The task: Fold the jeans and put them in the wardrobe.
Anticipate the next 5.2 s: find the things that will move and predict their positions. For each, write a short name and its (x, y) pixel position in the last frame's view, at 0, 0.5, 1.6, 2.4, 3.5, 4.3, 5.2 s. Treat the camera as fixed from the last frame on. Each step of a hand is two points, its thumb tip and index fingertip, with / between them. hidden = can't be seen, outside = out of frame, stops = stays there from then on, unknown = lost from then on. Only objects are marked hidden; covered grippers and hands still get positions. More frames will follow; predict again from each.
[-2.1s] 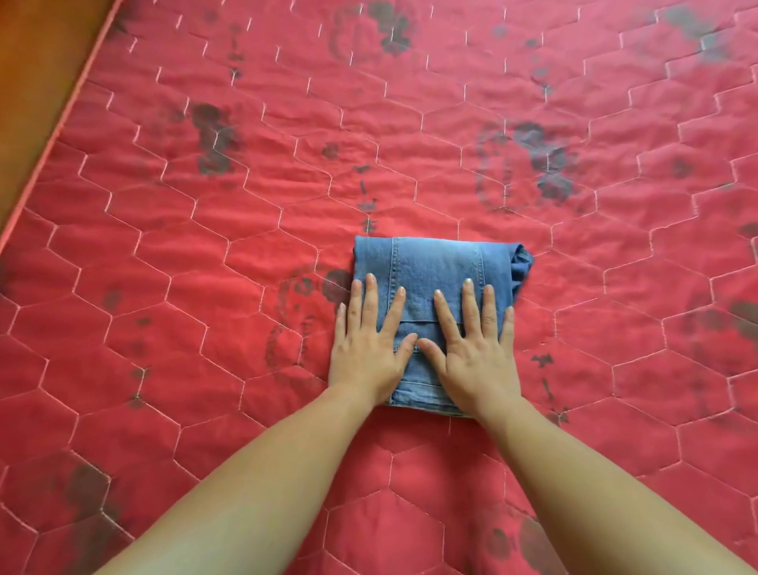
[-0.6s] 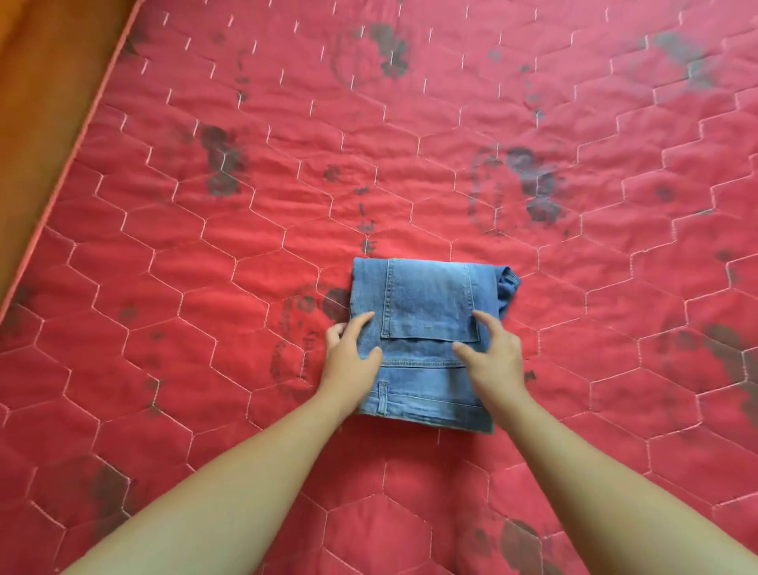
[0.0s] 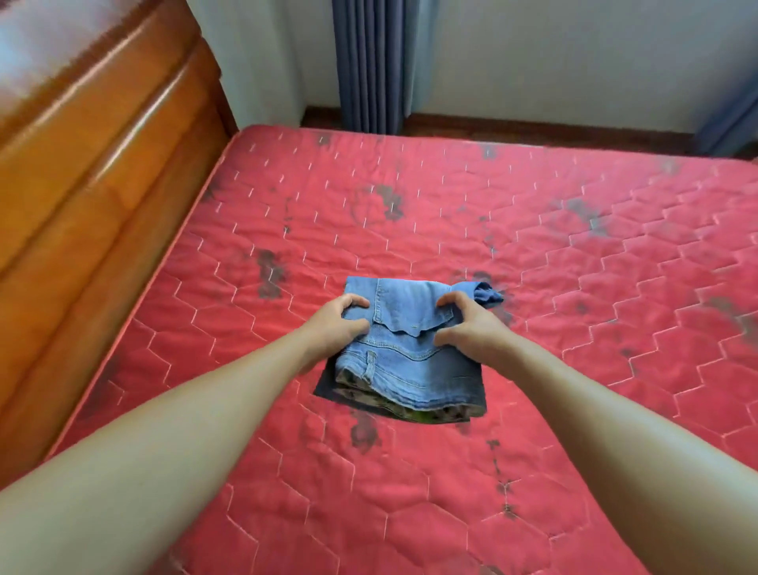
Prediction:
stack of folded clothes with blue jeans on top: (409, 350) outside hidden hidden hidden hidden hidden
left hand: (364, 331)/(372, 309) outside unknown
right hand: (438, 339)/(435, 306) outside unknown

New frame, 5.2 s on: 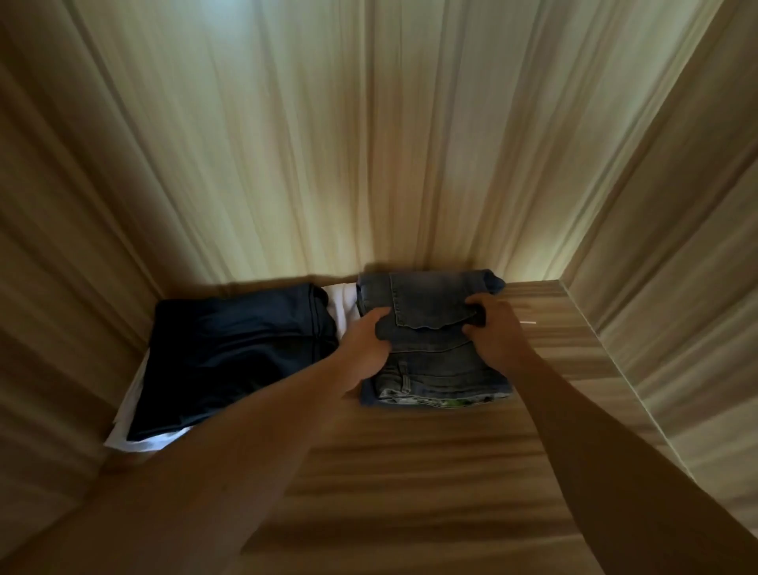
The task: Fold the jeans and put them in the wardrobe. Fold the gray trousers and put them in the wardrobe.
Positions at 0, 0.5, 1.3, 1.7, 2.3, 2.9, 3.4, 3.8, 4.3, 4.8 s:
left hand: (385, 343)/(395, 313) (420, 334)/(397, 300) (418, 334)/(396, 290) (408, 351)/(386, 311) (333, 463)/(304, 469) unknown
right hand: (466, 328)/(464, 304) (435, 326)/(451, 303) (440, 320)/(452, 302) (444, 330)/(454, 309) (448, 445)/(454, 436) unknown

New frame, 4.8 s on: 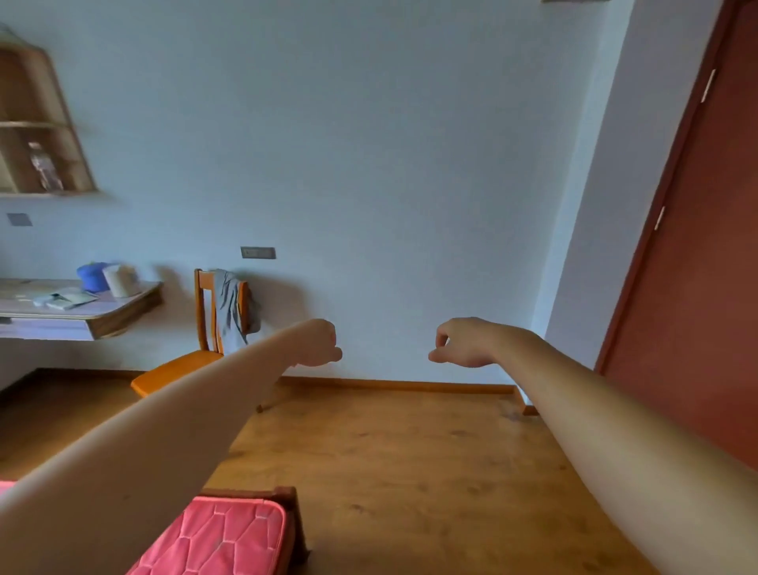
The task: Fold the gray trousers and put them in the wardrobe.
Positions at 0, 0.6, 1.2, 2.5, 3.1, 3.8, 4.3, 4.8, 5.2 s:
gray trousers: (232, 308) (232, 308) (232, 308) (232, 308) (234, 308) (225, 265) (200, 257) (120, 299) (40, 373)
left hand: (341, 349)/(334, 338) (294, 285)/(286, 284) (252, 251)/(245, 251) (227, 269)/(224, 263) (221, 274)/(226, 271) (197, 224)/(201, 228) (155, 212)/(159, 218) (67, 244)/(65, 247) outside
right hand: (430, 353)/(438, 346) (348, 263)/(349, 265) (296, 242)/(299, 244) (248, 267)/(248, 268) (238, 280)/(241, 281) (222, 222)/(224, 224) (183, 205)/(186, 206) (92, 229)/(94, 230) outside

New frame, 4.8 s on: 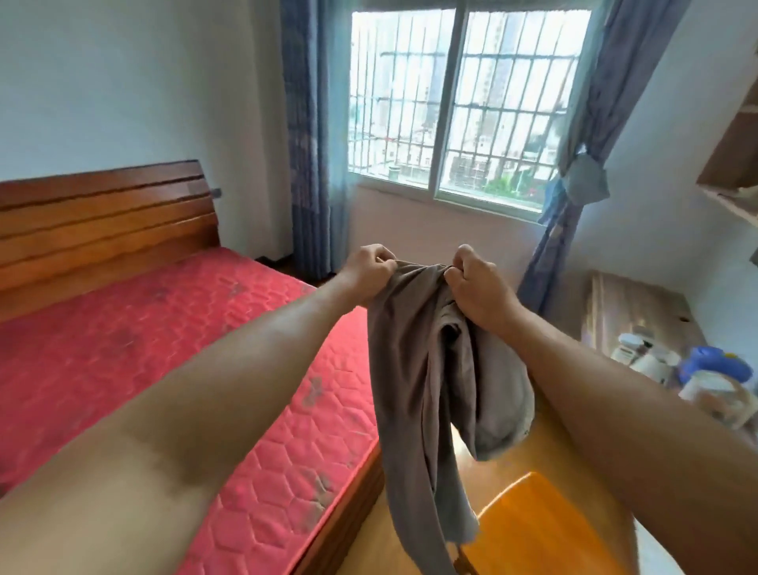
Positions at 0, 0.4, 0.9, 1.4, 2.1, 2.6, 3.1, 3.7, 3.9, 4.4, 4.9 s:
gray trousers: (432, 379) (290, 345) (220, 373) (228, 405) (178, 358) (127, 355) (126, 358) (161, 342) (152, 348) (129, 341) (133, 351)
left hand: (391, 264)/(397, 267) (218, 252)/(225, 243) (149, 302)/(153, 290) (162, 337)/(165, 333) (145, 283)/(149, 278) (95, 207)/(98, 223) (104, 289)/(57, 266) (24, 240)/(36, 233) outside/(1, 249) outside (15, 228)/outside
right hand: (452, 271)/(456, 275) (264, 246)/(271, 248) (191, 280)/(195, 282) (195, 308)/(195, 312) (158, 255)/(152, 254) (141, 262)/(129, 256) (94, 201)/(94, 207) (162, 223)/(143, 220) (186, 228)/(169, 221) (206, 204)/(191, 206) (175, 224)/(199, 222)

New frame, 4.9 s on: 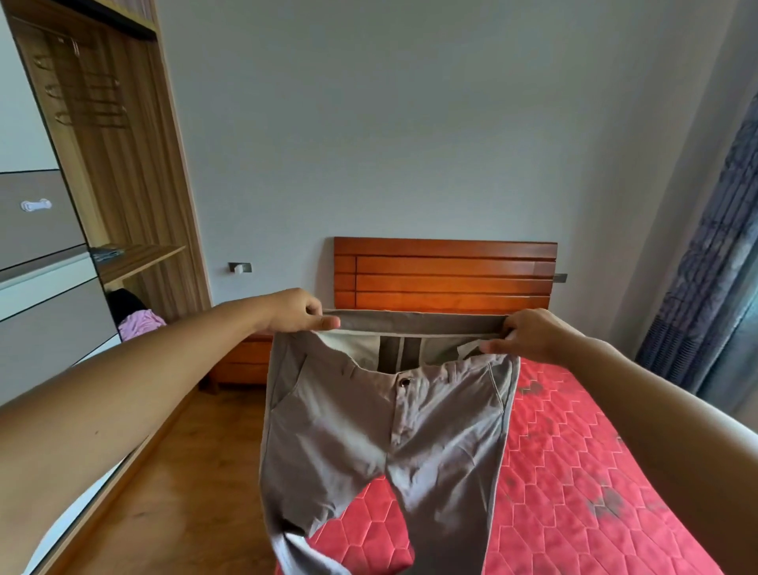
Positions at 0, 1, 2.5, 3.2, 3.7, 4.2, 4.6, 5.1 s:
gray trousers: (391, 439) (402, 355) (395, 346) (403, 349) (418, 355) (386, 363) (347, 366) (342, 358)
left hand: (345, 320)/(316, 332) (314, 230)/(300, 231) (298, 214)/(277, 213) (405, 231)/(402, 217) (408, 210)/(400, 207) (369, 234)/(366, 211) (326, 228)/(322, 208) (293, 209)/(302, 191)
right hand: (481, 347)/(509, 350) (532, 244)/(532, 254) (506, 215)/(539, 226) (433, 230)/(418, 234) (418, 226)/(426, 229) (426, 260)/(443, 266) (416, 265)/(428, 274) (400, 254)/(405, 216)

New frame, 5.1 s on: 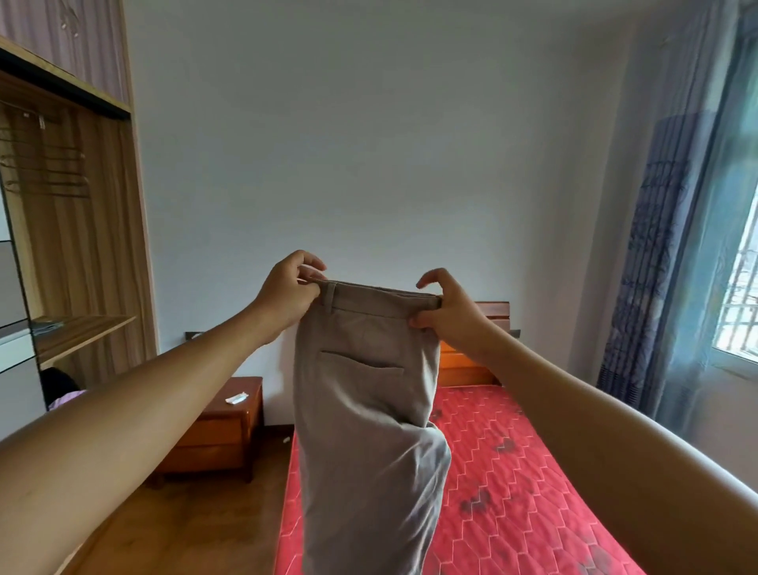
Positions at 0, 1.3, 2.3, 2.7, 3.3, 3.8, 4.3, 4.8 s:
gray trousers: (370, 433) (369, 382) (396, 385) (386, 401) (396, 418) (518, 442) (500, 520) outside
left hand: (316, 290)/(325, 274) (395, 222)/(374, 220) (346, 207)/(330, 213) (420, 239)/(394, 231) (347, 242)/(340, 225) (403, 246)/(398, 255) (422, 369)/(414, 368) (394, 475)/(390, 474)
right hand: (416, 329)/(420, 295) (461, 375)/(410, 420) (472, 374)/(465, 371) (423, 313)/(428, 291) (443, 279)/(449, 270) (559, 257)/(539, 287) (508, 388)/(499, 384) (464, 483)/(449, 471)

